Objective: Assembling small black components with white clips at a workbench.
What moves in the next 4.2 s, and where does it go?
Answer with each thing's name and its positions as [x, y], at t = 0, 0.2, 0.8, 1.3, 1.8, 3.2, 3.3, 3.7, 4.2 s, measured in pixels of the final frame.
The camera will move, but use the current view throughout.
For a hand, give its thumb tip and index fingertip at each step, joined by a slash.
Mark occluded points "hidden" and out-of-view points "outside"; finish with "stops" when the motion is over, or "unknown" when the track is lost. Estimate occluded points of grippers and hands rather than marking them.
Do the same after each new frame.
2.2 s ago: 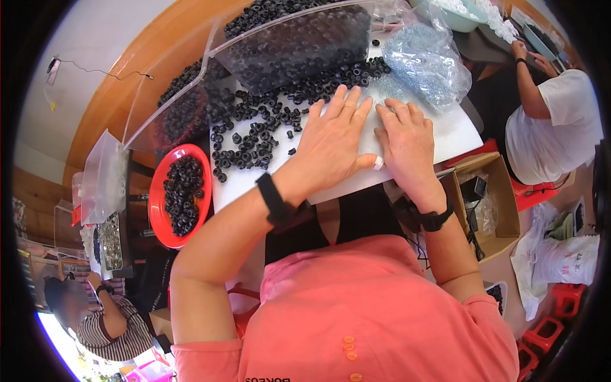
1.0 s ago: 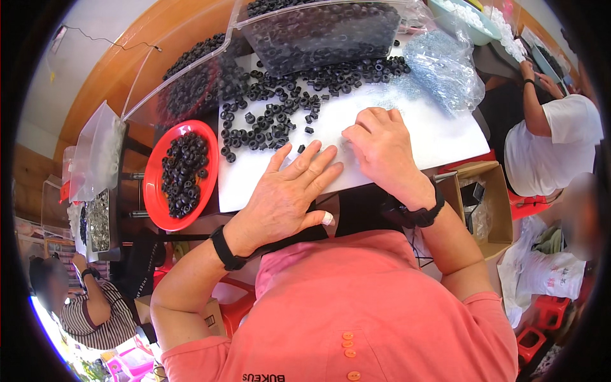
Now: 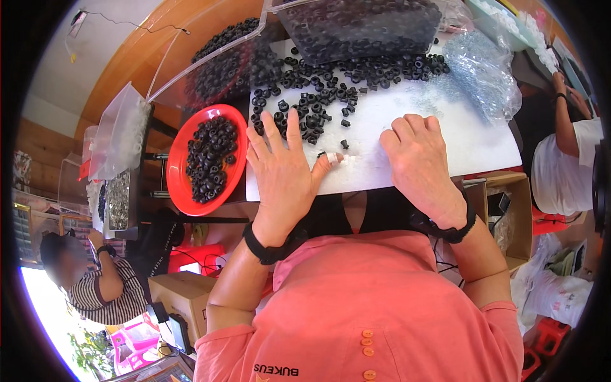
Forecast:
black plastic ring: hidden hidden hidden hidden hidden [308, 154] [320, 158] [333, 163] [339, 170]
tiny metal spring: hidden hidden hidden hidden hidden [380, 153] [356, 155] [337, 156] [340, 167]
left hand: [331, 157]/[290, 113] [327, 144]/[287, 103] [322, 113]/[285, 86] [342, 122]/[313, 85] [350, 170]/[334, 111] [305, 160]/[307, 147] [313, 165]/[318, 150] [327, 165]/[335, 150] [350, 176]/[346, 164]
right hand: [392, 149]/[392, 145] [396, 150]/[396, 149] [395, 148]/[393, 142] [395, 151]/[393, 145] [394, 151]/[393, 143] [384, 160]/[384, 153] [361, 162]/[362, 155] [343, 159]/[341, 154] [349, 167]/[346, 162]

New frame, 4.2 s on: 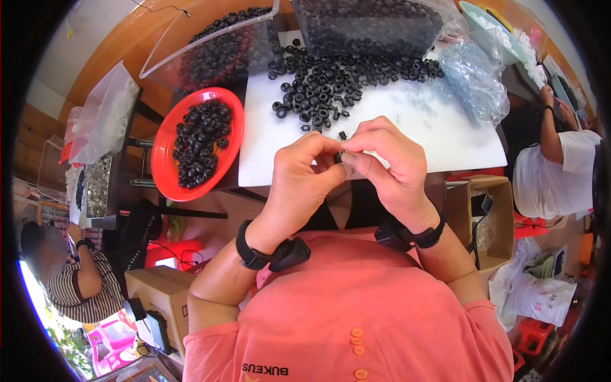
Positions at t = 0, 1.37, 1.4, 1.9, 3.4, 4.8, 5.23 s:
black plastic ring: [338, 158] [349, 173] [349, 173] [348, 175] [335, 153] [347, 158] [346, 158]
small black cylindrical insert: [343, 135] [343, 135] [343, 135] [343, 135] [348, 137] [352, 150] [351, 152]
tiny metal spring: [342, 153] [356, 171] [356, 171] hidden hidden hidden hidden
left hand: [349, 164]/[345, 152] [344, 178]/[350, 168] [344, 177]/[350, 168] [346, 176]/[351, 168] [327, 155]/[337, 144] [343, 157]/[346, 151] [340, 152]/[343, 145]
right hand: [349, 154]/[349, 148] [363, 174]/[369, 169] [363, 174]/[369, 170] [353, 177]/[357, 173] [354, 137]/[355, 129] [358, 156]/[363, 152] [342, 168]/[352, 159]

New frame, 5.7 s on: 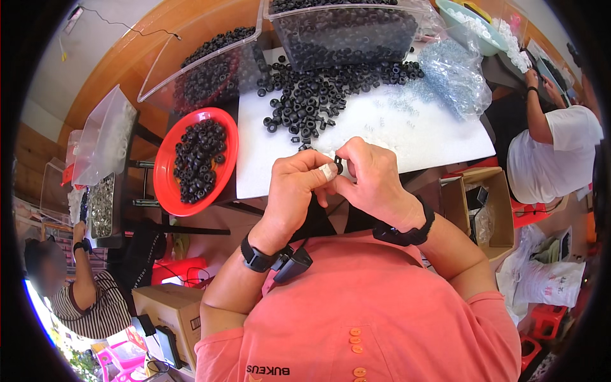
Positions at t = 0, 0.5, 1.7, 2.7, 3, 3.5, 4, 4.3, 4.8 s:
black plastic ring: hidden hidden hidden hidden hidden [337, 146] [340, 147] [339, 152] [338, 161]
tiny metal spring: hidden hidden hidden [363, 141] [363, 141] [366, 139] [366, 141] [364, 141] [364, 155]
left hand: [332, 163]/[337, 169] [339, 170]/[345, 174] [302, 157]/[305, 149] [305, 118]/[305, 116] [303, 117]/[304, 114] [321, 147]/[336, 140] [335, 150]/[337, 144] [326, 151]/[326, 147] [334, 159]/[340, 145]
right hand: [333, 173]/[347, 159] [335, 178]/[351, 164] [367, 134]/[369, 132] [364, 146]/[371, 143] [364, 148]/[371, 144] [369, 144]/[374, 141] [368, 144]/[374, 142] [366, 144]/[372, 141] [368, 159]/[372, 154]

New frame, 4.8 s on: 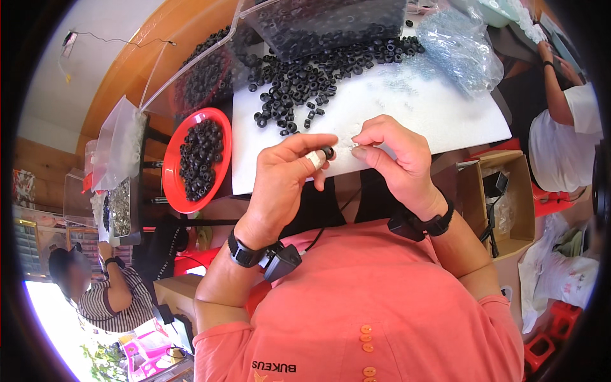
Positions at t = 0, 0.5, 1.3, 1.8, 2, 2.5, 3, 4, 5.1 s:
black plastic ring: [327, 153] [316, 166] [283, 166] [284, 169] [286, 172] [286, 174] [291, 172] [311, 142] [312, 146]
left hand: [322, 151]/[330, 135] [309, 165]/[319, 154] [277, 171]/[285, 156] [277, 174]/[285, 160] [278, 175]/[286, 161] [282, 178]/[287, 164] [284, 172]/[292, 161] [305, 146]/[311, 134] [305, 150]/[314, 137]
right hand: [358, 149]/[361, 144] [322, 174]/[318, 160] [321, 146]/[321, 144] [325, 145]/[323, 141] [317, 151]/[317, 143] [354, 128]/[351, 126] [347, 125]/[345, 121] [336, 127]/[334, 121] [336, 126]/[335, 122]

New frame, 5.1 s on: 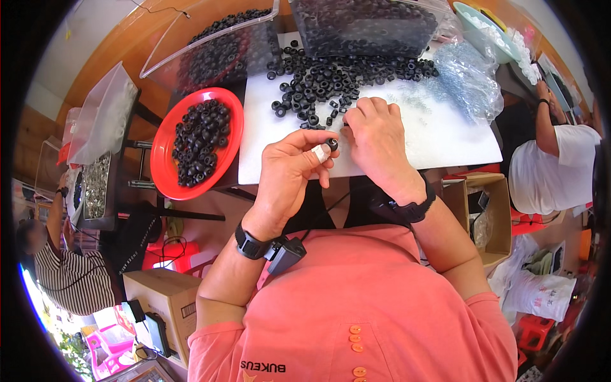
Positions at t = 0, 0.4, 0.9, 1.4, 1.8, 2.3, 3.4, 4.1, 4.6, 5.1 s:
small black cylindrical insert: [346, 123] [340, 126] [333, 133] [335, 132] [335, 137] [338, 140] [335, 143] [336, 144] [337, 146] [338, 148]
right hand: [350, 129]/[351, 124] [343, 131]/[344, 122] [335, 136]/[336, 129] [338, 135]/[338, 128] [339, 136]/[339, 132] [343, 141]/[342, 139] [348, 147]/[344, 140] [346, 150]/[343, 143] stops

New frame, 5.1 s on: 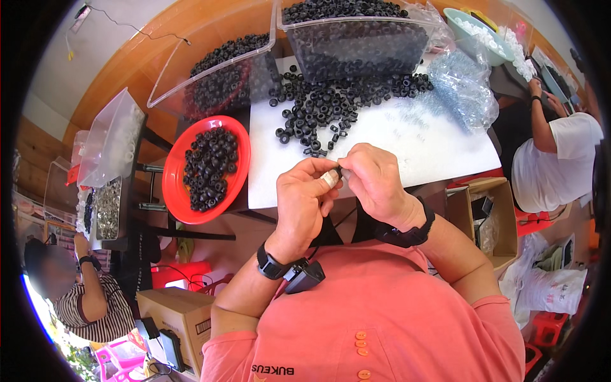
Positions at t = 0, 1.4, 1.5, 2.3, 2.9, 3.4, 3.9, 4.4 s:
black plastic ring: [338, 173] [325, 187] [315, 181] hidden hidden hidden hidden hidden
black plastic ring: hidden hidden hidden hidden hidden [352, 164] [359, 170] [368, 175]
tiny metal spring: hidden hidden hidden hidden [388, 143] [386, 144] [386, 145] [373, 169]
left hand: [333, 171]/[336, 164] [314, 183]/[322, 184] [303, 182]/[311, 181] [304, 143]/[312, 135] [317, 138]/[317, 133] [342, 175]/[348, 160] [338, 165]/[342, 162] [363, 173]/[366, 167]
right hand: [350, 170]/[348, 167] [333, 193]/[346, 187] [333, 193]/[345, 185] [399, 139]/[398, 134] [391, 146]/[393, 141] [388, 149]/[395, 146] [389, 148]/[396, 147] [378, 171]/[380, 166]

